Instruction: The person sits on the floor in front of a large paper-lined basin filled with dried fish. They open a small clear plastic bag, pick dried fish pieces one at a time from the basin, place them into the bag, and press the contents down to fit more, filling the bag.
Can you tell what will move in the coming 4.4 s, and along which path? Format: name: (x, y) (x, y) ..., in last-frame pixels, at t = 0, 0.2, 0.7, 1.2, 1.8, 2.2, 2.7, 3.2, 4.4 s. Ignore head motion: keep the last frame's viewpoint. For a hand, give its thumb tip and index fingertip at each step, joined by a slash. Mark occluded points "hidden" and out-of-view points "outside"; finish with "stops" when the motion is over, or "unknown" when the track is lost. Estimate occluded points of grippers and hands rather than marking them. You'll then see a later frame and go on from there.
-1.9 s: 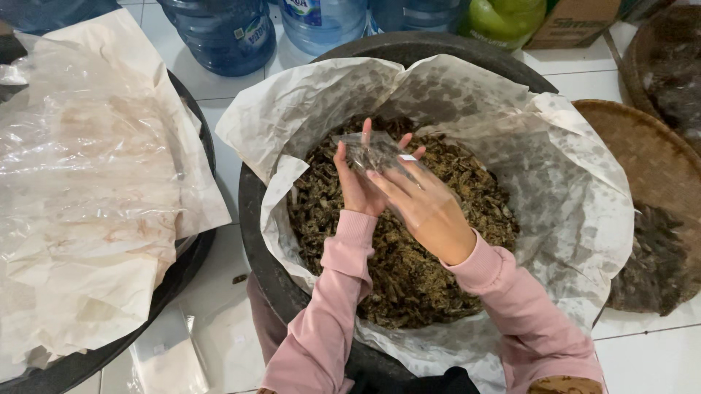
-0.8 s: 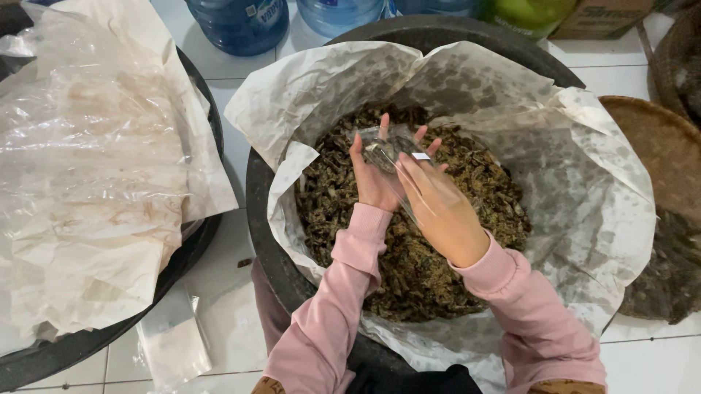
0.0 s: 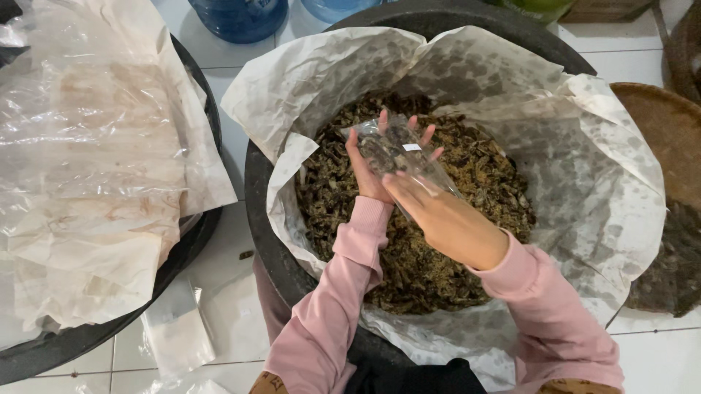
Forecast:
small clear plastic bag with white label: (400, 162) (395, 161) (394, 160) (392, 160) (399, 162) (391, 153) (392, 151) (393, 149) (391, 155)
left hand: (349, 128)/(386, 107) (337, 135)/(371, 116) (338, 135)/(373, 117) (337, 131)/(373, 111) (349, 128)/(388, 114) (349, 129)/(385, 106) (350, 127)/(386, 102) (356, 127)/(383, 100) (340, 130)/(367, 116)
right hand: (426, 213)/(390, 177) (470, 227)/(449, 214) (333, 198)/(327, 198) (380, 206)/(372, 200) (447, 212)/(446, 190) (421, 186)/(414, 149) (405, 187)/(405, 165) (414, 182)/(404, 161) (408, 206)/(397, 188)

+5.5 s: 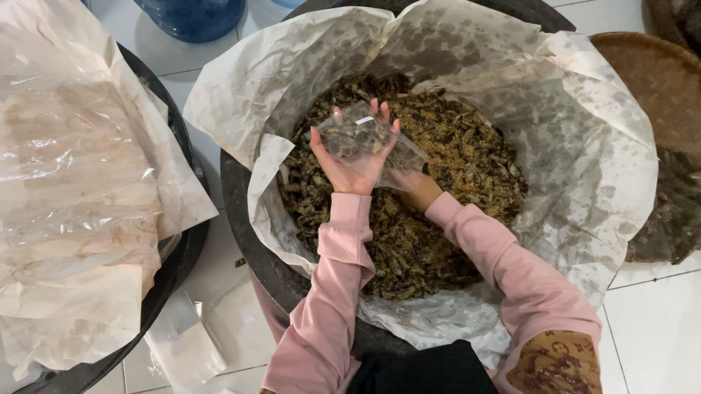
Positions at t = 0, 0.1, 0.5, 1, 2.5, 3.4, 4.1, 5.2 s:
small clear plastic bag with white label: (368, 143) (366, 143) (368, 142) (366, 142) (384, 135) (381, 126) (370, 128) (374, 133)
left hand: (311, 126)/(337, 110) (311, 127)/(337, 110) (313, 126)/(338, 110) (311, 126)/(339, 109) (337, 117)/(384, 93) (343, 112)/(383, 91) (336, 120)/(357, 99) (344, 121)/(365, 102)
right hand: (392, 191)/(387, 171) (388, 188)/(384, 168) (389, 192)/(388, 178) (390, 172)/(385, 165) (412, 165)/(415, 146) (401, 169)/(394, 154) (435, 147)/(432, 143) (407, 187)/(396, 161)

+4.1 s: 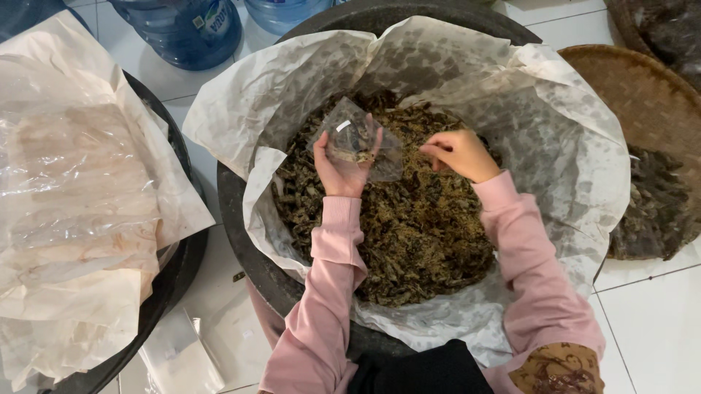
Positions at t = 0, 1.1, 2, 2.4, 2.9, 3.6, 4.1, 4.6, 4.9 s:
small clear plastic bag with white label: (358, 139) (361, 143) (351, 137) (365, 138) (391, 136) (382, 136) (359, 132) (343, 134) (346, 133)
small dried fish piece: hidden hidden (393, 165) (388, 141) hidden hidden hidden hidden hidden
left hand: (326, 133)/(344, 113) (332, 133)/(352, 116) (327, 132)/(348, 118) (344, 129)/(357, 122) (374, 130)/(387, 125) (370, 132)/(377, 124) (335, 129)/(344, 124) (310, 139)/(326, 132) (316, 139)/(335, 130)
right hand: (422, 156)/(419, 152) (399, 197)/(387, 173) (393, 184)/(397, 175) (400, 165)/(402, 156) (410, 163)/(403, 148) (417, 164)/(398, 151) (400, 160)/(395, 155) (373, 128)/(372, 121) (353, 130)/(367, 133)

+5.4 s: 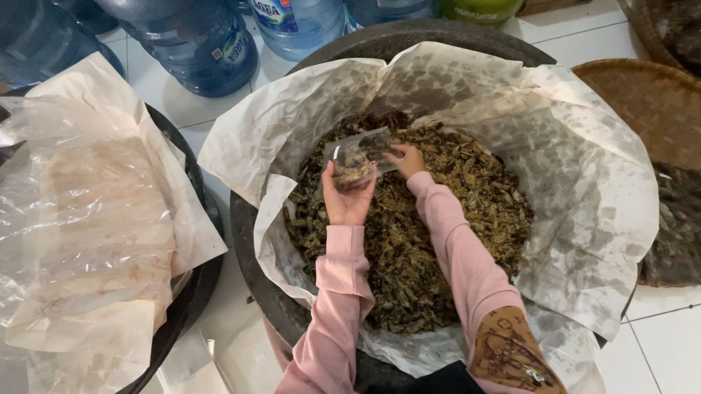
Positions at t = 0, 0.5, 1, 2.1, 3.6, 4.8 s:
small clear plastic bag with white label: (359, 158) (372, 155) (376, 154) (384, 156) (394, 153) (383, 154)
thin dark dried fish piece: hidden hidden (437, 176) (414, 168) hidden hidden
left hand: (328, 165)/(345, 159) (340, 158)/(354, 152) (352, 152)/(362, 144) (369, 150)/(380, 147) (380, 154)/(389, 147) (354, 153)/(370, 141)
right hand: (374, 146)/(385, 134) (423, 227)/(423, 218) (440, 186)/(442, 174) (440, 177)/(433, 152) (439, 176)/(425, 153) (435, 208)/(432, 207)

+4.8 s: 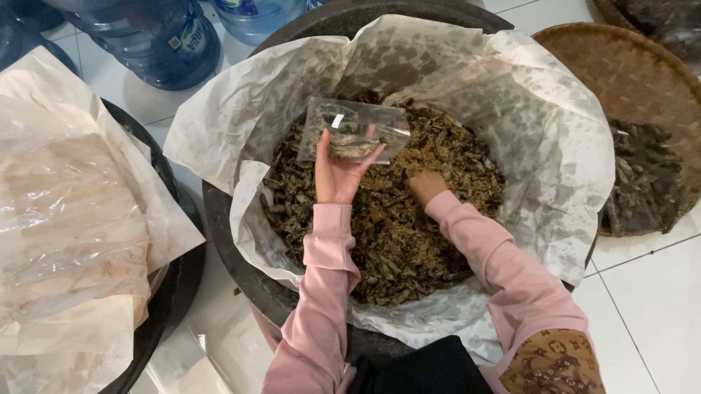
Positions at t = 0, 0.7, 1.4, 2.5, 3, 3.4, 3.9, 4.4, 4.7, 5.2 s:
small clear plastic bag with white label: (353, 131) (345, 127) (382, 132) (358, 133) (356, 128) (333, 126) (309, 132) (281, 140) (286, 140) (287, 139)
slender dried fish piece: hidden (430, 145) (408, 138) hidden hidden hidden hidden hidden hidden hidden
left hand: (323, 132)/(339, 120) (322, 131)/(335, 118) (367, 134)/(386, 126) (334, 133)/(348, 126) (324, 134)/(344, 125) (303, 144)/(321, 131) (283, 149)/(300, 133) (261, 154)/(277, 137) stops
right hand: (410, 183)/(408, 183) (447, 141)/(456, 137) (416, 132)/(426, 133) (436, 126)/(427, 122) (364, 181)/(363, 176) (355, 154)/(360, 148) (364, 164)/(368, 163) (332, 212)/(322, 196) (343, 201)/(336, 188) (340, 231)/(331, 217)

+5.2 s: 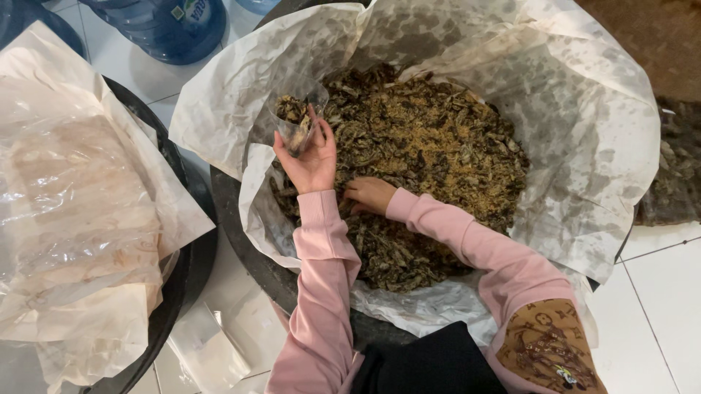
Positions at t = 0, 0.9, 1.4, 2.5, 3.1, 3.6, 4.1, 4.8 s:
small clear plastic bag with white label: (296, 118) (345, 103) (369, 103) (393, 110) (298, 125) (302, 129) (268, 128) (278, 128)
left hand: (274, 133)/(290, 115) (319, 112)/(333, 99) (345, 112)/(359, 96) (373, 114)/(387, 101) (277, 134)/(288, 115) (281, 139)/(294, 119) (249, 145)/(262, 121) (247, 137)/(259, 119)
right hand: (351, 213)/(342, 199) (435, 115)/(439, 107) (434, 108)/(442, 101) (432, 116)/(438, 105) (516, 92)/(516, 94) (537, 91)/(536, 93) (537, 89)/(536, 92) (386, 189)/(382, 182)

